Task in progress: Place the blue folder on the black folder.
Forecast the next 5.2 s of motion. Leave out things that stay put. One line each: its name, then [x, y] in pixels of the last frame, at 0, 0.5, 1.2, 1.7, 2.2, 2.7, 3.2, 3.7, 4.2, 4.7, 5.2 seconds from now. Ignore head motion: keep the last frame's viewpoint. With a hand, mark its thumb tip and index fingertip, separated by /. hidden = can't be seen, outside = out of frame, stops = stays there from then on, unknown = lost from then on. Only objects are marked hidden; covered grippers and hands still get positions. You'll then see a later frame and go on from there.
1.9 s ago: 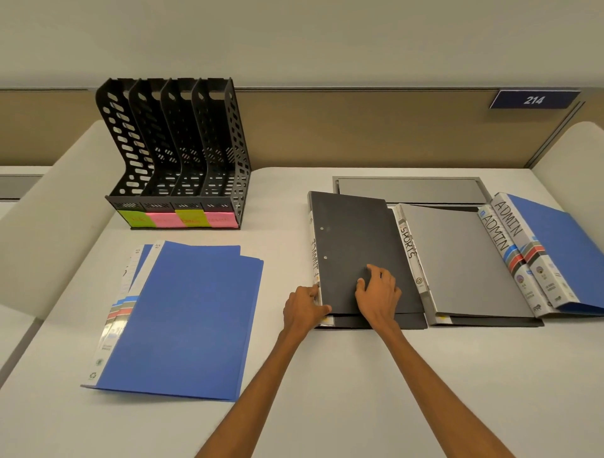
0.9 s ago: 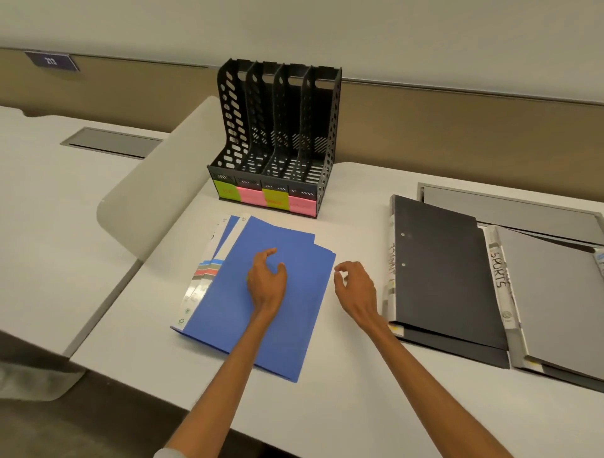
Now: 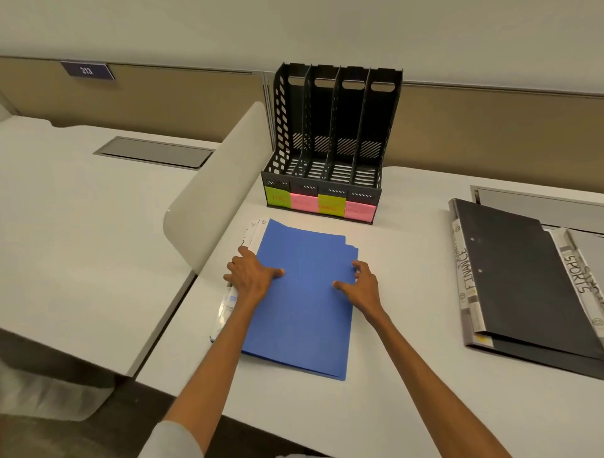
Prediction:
blue HR folder: [300, 300] [305, 287] [361, 226] [395, 232] [410, 245] [406, 281] stops
blue HR folder: [249, 238] [249, 238] [249, 238] [249, 238] [249, 238] [249, 238] [249, 238] [249, 238] [287, 289] [285, 275] [298, 214]
left hand: [283, 271]/[244, 255] [293, 257]/[257, 245] [321, 188]/[330, 191] [366, 245]/[357, 217] [353, 260]/[353, 243] [352, 299]/[349, 279] [348, 292]/[335, 281] [295, 269]/[289, 260] [258, 295]/[224, 297] [249, 278]/[245, 273] [282, 242]/[266, 210]
right hand: [334, 282]/[353, 263] [343, 274]/[363, 253] [387, 250]/[381, 251] [427, 256]/[423, 260] [457, 249]/[469, 249] [440, 285]/[466, 277] [408, 287]/[422, 277] [343, 273]/[348, 263] [289, 294]/[299, 273] [292, 280]/[303, 259] [307, 241]/[316, 224]

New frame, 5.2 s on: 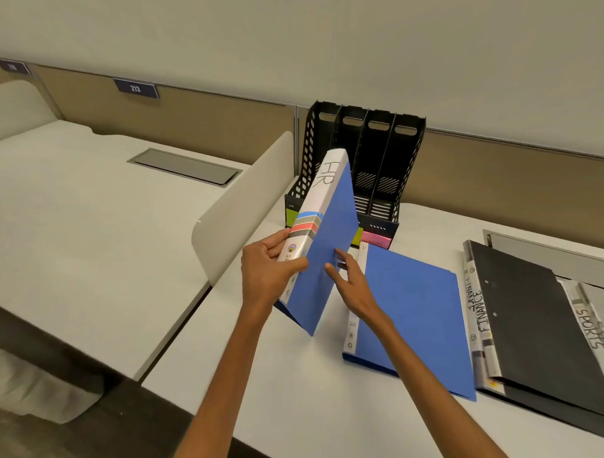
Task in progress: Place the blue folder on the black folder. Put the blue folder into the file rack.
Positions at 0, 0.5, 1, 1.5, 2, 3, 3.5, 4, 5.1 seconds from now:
blue HR folder: [319, 238] [352, 204] [399, 249] [423, 292] [413, 314] stops
left hand: [308, 262]/[296, 231] [338, 249]/[321, 212] [362, 267]/[348, 241] [375, 309]/[361, 283] [371, 317]/[355, 296] [402, 311]/[386, 282] [491, 336]/[488, 319] [508, 334]/[494, 320] [595, 366]/[596, 357]
right hand: [327, 265]/[335, 249] [365, 262]/[352, 262] [431, 286]/[429, 301] [450, 319]/[476, 325] [416, 336]/[438, 330] [450, 332]/[453, 323] [565, 350]/[556, 344] [568, 342]/[560, 337] outside

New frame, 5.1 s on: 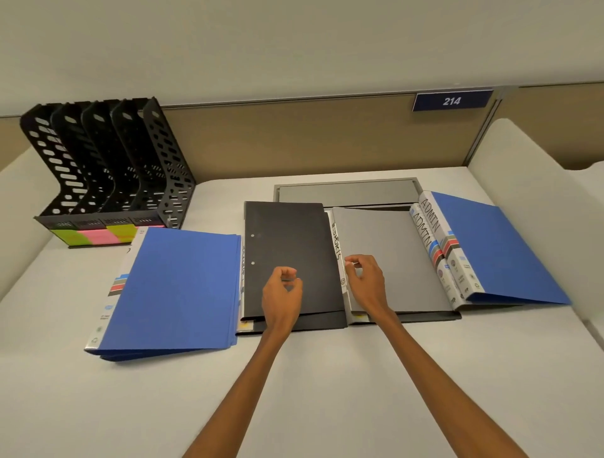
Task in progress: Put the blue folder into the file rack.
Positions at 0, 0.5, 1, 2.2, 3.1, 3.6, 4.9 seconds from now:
blue HR folder: [172, 291] [172, 291] [172, 291] [114, 255] outside outside [28, 139]
left hand: [297, 279]/[295, 272] [244, 290]/[242, 280] [148, 299]/[129, 293] [84, 292]/[58, 301] [17, 227]/outside outside [46, 212]/[39, 203]
right hand: [348, 263]/[348, 259] [302, 268]/[301, 265] [223, 276]/[222, 270] [126, 257]/[134, 250] outside outside outside/[4, 125]

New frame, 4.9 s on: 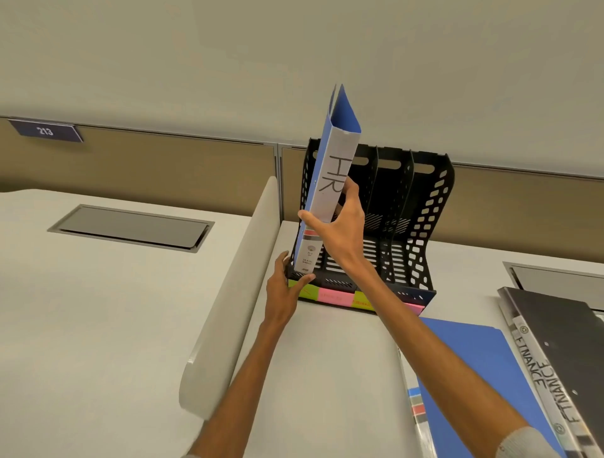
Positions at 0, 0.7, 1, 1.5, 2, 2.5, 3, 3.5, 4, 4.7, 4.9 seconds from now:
blue HR folder: [327, 189] [336, 185] [335, 187] [323, 183] [327, 182] [331, 190] [326, 195] [316, 197] [315, 204] [307, 213] [308, 213]
left hand: [313, 272]/[291, 253] [315, 273]/[294, 257] [321, 276]/[303, 256] [311, 268]/[295, 268] [313, 266]/[295, 259] [330, 272]/[295, 255] [323, 261]/[300, 256] [321, 262]/[298, 258] [320, 264]/[295, 251] stops
right hand: [302, 211]/[339, 177] [310, 213]/[348, 187] [311, 209]/[347, 181] [299, 208]/[333, 185] [300, 210]/[335, 184] [309, 219]/[342, 194] [304, 199]/[353, 152] [306, 195]/[319, 157] [305, 215]/[319, 186] [291, 186]/[284, 182] [295, 190]/[291, 187]

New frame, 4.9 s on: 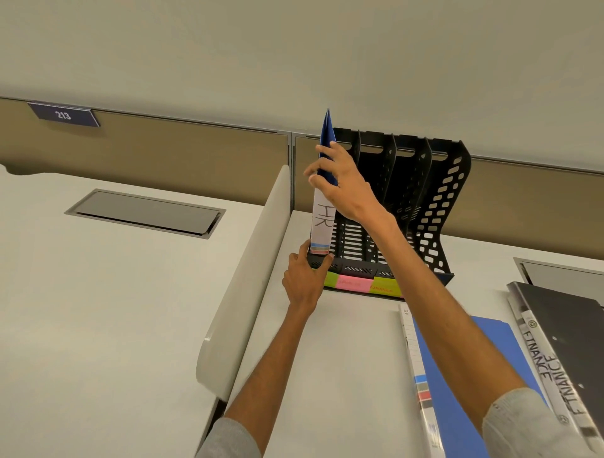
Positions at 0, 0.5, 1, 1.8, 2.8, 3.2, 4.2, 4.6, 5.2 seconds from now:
blue HR folder: [455, 389] [455, 389] [455, 389] [455, 389] [455, 389] [455, 389] [464, 396] [471, 397] [456, 354]
left hand: [328, 254]/[305, 239] [334, 255]/[308, 244] [336, 242]/[316, 233] [327, 250]/[298, 239] [334, 263]/[311, 252] [324, 281]/[300, 270] [447, 381]/[403, 361] [458, 389]/[418, 359] [476, 349]/[422, 327]
right hand: [311, 177]/[306, 174] [322, 183]/[318, 182] [321, 166]/[314, 160] [306, 167]/[306, 155] [322, 172]/[320, 159] [353, 196]/[349, 182] [470, 377]/[468, 358] [469, 366]/[464, 353] [461, 290]/[454, 280]

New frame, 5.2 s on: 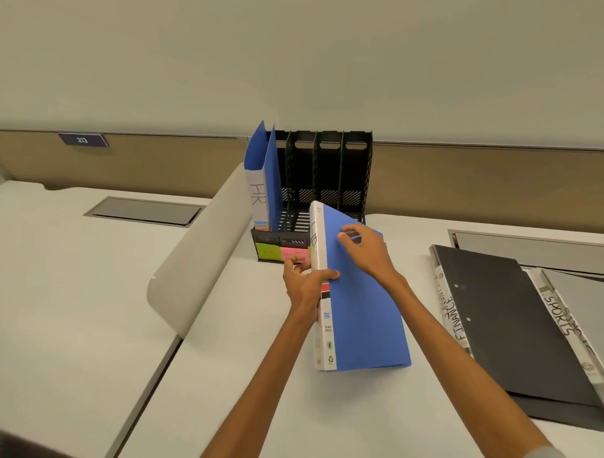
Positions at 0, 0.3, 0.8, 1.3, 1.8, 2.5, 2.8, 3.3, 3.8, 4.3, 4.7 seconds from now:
blue HR folder: [357, 293] [330, 252] [298, 198] [268, 162] [271, 158] [278, 174] [276, 174] [274, 168] [275, 164] [274, 166] [270, 166]
left hand: [339, 271]/[307, 261] [330, 240]/[298, 228] [310, 201]/[275, 193] [279, 166]/[244, 157] [280, 175]/[255, 158] [291, 229]/[252, 210] [288, 224]/[254, 209] [283, 223]/[251, 211] [280, 220]/[252, 215] [272, 222]/[250, 213] [282, 221]/[250, 215]
right hand: [341, 235]/[343, 230] [332, 193]/[337, 187] [298, 114]/[313, 86] [254, 82]/[257, 69] [250, 109]/[264, 108] [259, 114]/[271, 114] [257, 114]/[270, 117] [255, 104]/[266, 115] [260, 108]/[262, 110] [255, 112]/[258, 110] [247, 113]/[251, 111]

